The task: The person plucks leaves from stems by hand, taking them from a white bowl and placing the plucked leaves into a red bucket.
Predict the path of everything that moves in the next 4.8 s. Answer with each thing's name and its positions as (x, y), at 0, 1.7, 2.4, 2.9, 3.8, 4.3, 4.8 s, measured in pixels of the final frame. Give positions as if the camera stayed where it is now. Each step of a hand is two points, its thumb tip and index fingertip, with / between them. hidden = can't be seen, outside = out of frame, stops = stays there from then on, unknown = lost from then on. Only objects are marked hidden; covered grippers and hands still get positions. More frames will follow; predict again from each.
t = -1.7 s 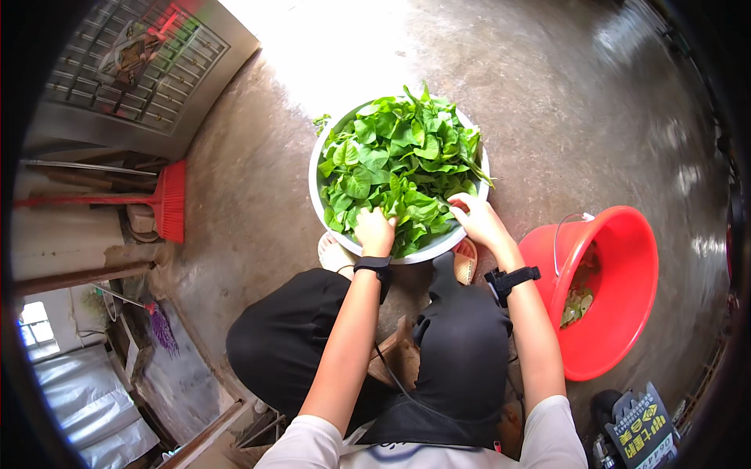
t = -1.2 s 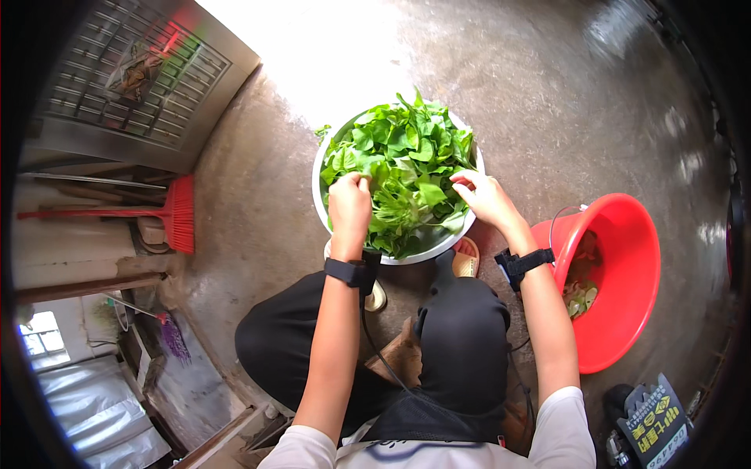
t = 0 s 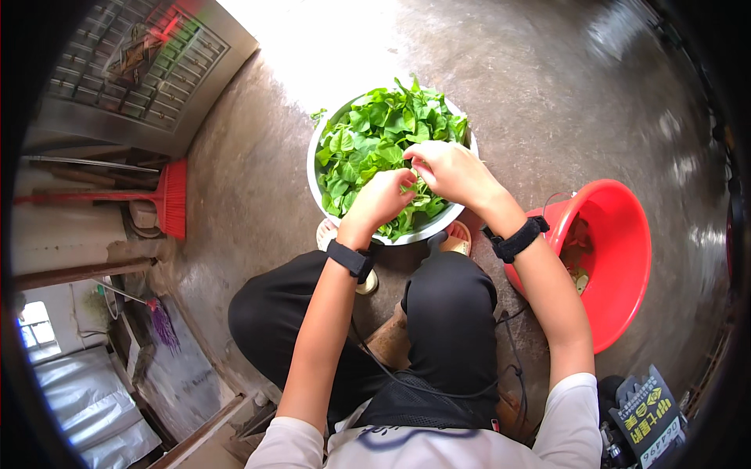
leafy green stem: (411, 170) (397, 113) (409, 129) (427, 85) (422, 107) (422, 112) (456, 99)
single green leaf: hidden hidden hidden hidden hidden (398, 152) (364, 134)
left hand: (415, 193)/(413, 181) (388, 108)/(390, 101) (334, 125)/(329, 104) (334, 130)/(332, 121) (405, 151)/(402, 136) (404, 141)/(397, 139) (355, 117)/(356, 118)
right hand: (418, 165)/(412, 158) (410, 136)/(406, 148) (447, 150)/(439, 144) (430, 131)/(418, 123) (449, 140)/(436, 139) (447, 151)/(436, 148) (480, 148)/(466, 147)

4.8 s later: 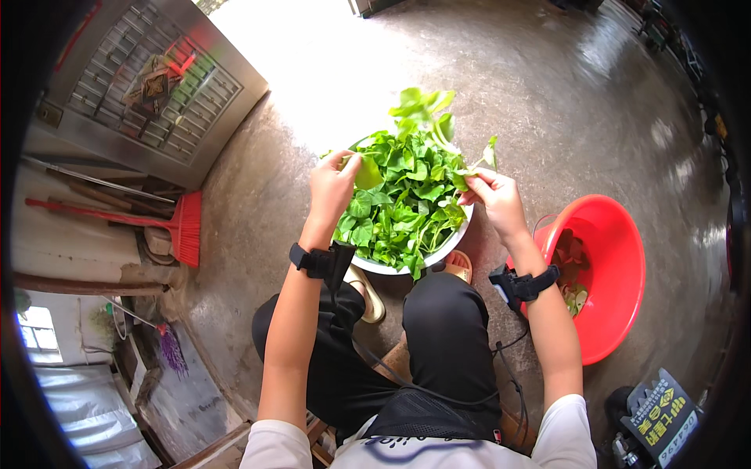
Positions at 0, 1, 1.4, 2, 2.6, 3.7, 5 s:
leafy green stem: (444, 138) (557, 203) (673, 353) (639, 346) (614, 264) (618, 257) (622, 265)
single green leaf: (367, 172) (502, 231) (585, 294) hidden hidden hidden hidden
left hand: (359, 158)/(360, 159) (519, 222)/(514, 214) (585, 296)/(605, 266) (610, 299)/(613, 285) (596, 303)/(589, 298) (595, 312)/(613, 279) (607, 261)/(603, 246)
right hand: (466, 179)/(455, 179) (572, 260)/(560, 254) (658, 396)/(657, 385) (633, 385)/(629, 377) (619, 304)/(607, 293) (623, 284)/(616, 283) (624, 301)/(618, 292)

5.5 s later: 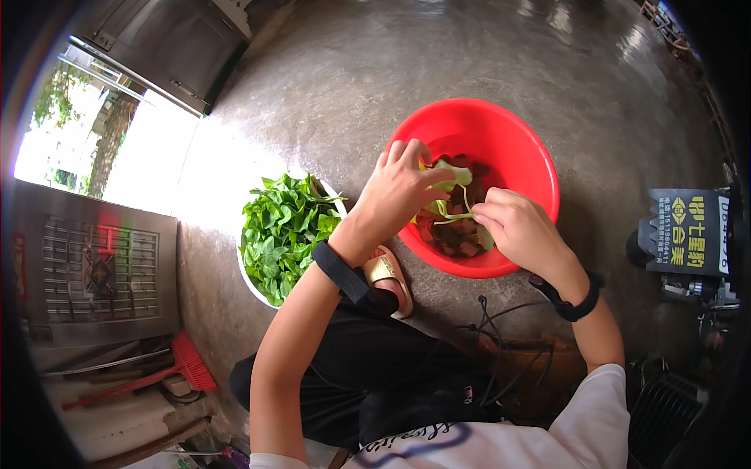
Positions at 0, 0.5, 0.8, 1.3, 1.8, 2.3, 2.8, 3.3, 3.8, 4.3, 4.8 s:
leafy green stem: (451, 202) (462, 202) (460, 204) (470, 193) (475, 199) (480, 199) (485, 194) (480, 201) (487, 210) (498, 212) (508, 213)
left hand: (439, 195)/(454, 174) (451, 197)/(449, 188) (427, 172)/(423, 162) (436, 190)/(439, 181) (446, 194)/(445, 176) (457, 206)/(456, 195) (459, 183)/(453, 183) (424, 164)/(416, 159) (460, 206)/(476, 193) (471, 215)/(469, 209) (445, 168)/(436, 162)
right hand: (483, 220)/(485, 218) (500, 218)/(500, 217) (504, 226)/(504, 223) (525, 218)/(522, 208) (525, 217)/(519, 209) (528, 209)/(515, 210) (514, 220)/(502, 224) (520, 226)/(510, 231) (533, 233)/(523, 236) (555, 228)/(547, 235) (538, 237)/(529, 241)

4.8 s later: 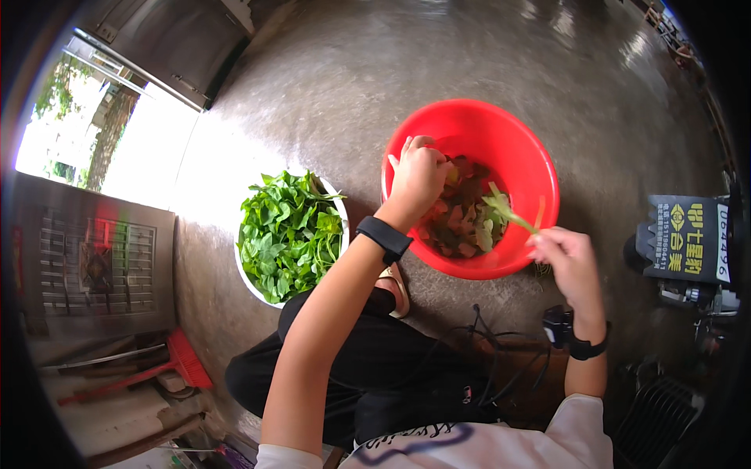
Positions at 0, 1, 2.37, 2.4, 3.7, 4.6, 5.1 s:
leafy green stem: hidden hidden (229, 217) (229, 217) (275, 205) (253, 203) (257, 201)
left hand: (449, 168)/(439, 162) (342, 247)/(335, 250) (219, 221)/(228, 219) (218, 220)/(228, 217) (263, 236)/(262, 236) (247, 216)/(244, 213) (244, 214)/(260, 212)
right hand: (539, 240)/(530, 243) (503, 191)/(502, 179) (247, 226)/(249, 225) (248, 223)/(248, 225) (283, 175)/(286, 186) (258, 203)/(259, 211) (268, 199)/(267, 210)

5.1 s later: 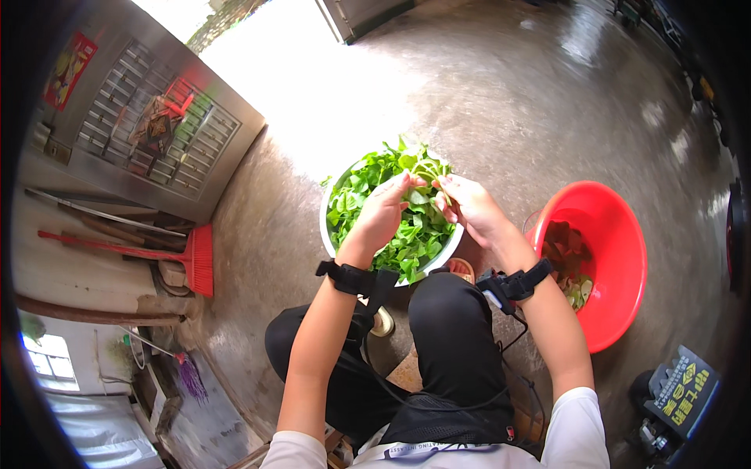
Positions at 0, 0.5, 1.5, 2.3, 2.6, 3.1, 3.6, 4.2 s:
leafy green stem: (428, 171) (589, 193) (609, 298) (598, 296) (606, 302) (605, 306) (607, 305) (590, 312)
left hand: (404, 175)/(421, 184) (541, 223)/(540, 219) (598, 284)/(611, 280) (587, 252)/(586, 246) (599, 282)/(612, 266) (581, 279)/(587, 279) (583, 282)/(583, 280) (579, 258)/(594, 241)
right hand: (445, 178)/(435, 187) (599, 218)/(586, 226) (620, 323)/(607, 326) (609, 322)/(595, 327) (621, 326)/(609, 329) (624, 330)/(616, 335) (627, 329)/(620, 332) (596, 331)/(586, 335)

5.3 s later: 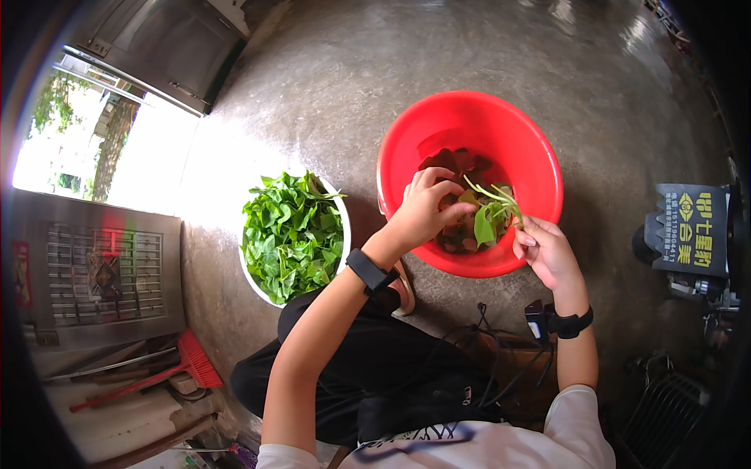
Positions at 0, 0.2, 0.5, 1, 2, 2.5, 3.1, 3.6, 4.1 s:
leafy green stem: (495, 208) (491, 208) (492, 210) (577, 226) hidden hidden hidden hidden hidden
leafy green stem: hidden hidden hidden hidden hidden hidden hidden (246, 229) (406, 192)
left hand: (465, 212)/(462, 191) (468, 219)/(467, 201) (462, 205)/(458, 200) (447, 190)/(434, 178) (440, 214)/(435, 204) (346, 145)/(357, 135) (300, 267)/(299, 268) (235, 225)/(237, 224) (393, 181)/(394, 177)
right hand: (526, 215)/(514, 226) (526, 215)/(514, 223) (524, 217)/(513, 227) (599, 228)/(589, 233) (458, 202)/(460, 202) (451, 145)/(452, 142) (447, 154)/(446, 149) (365, 150)/(359, 143) (437, 175)/(428, 178)

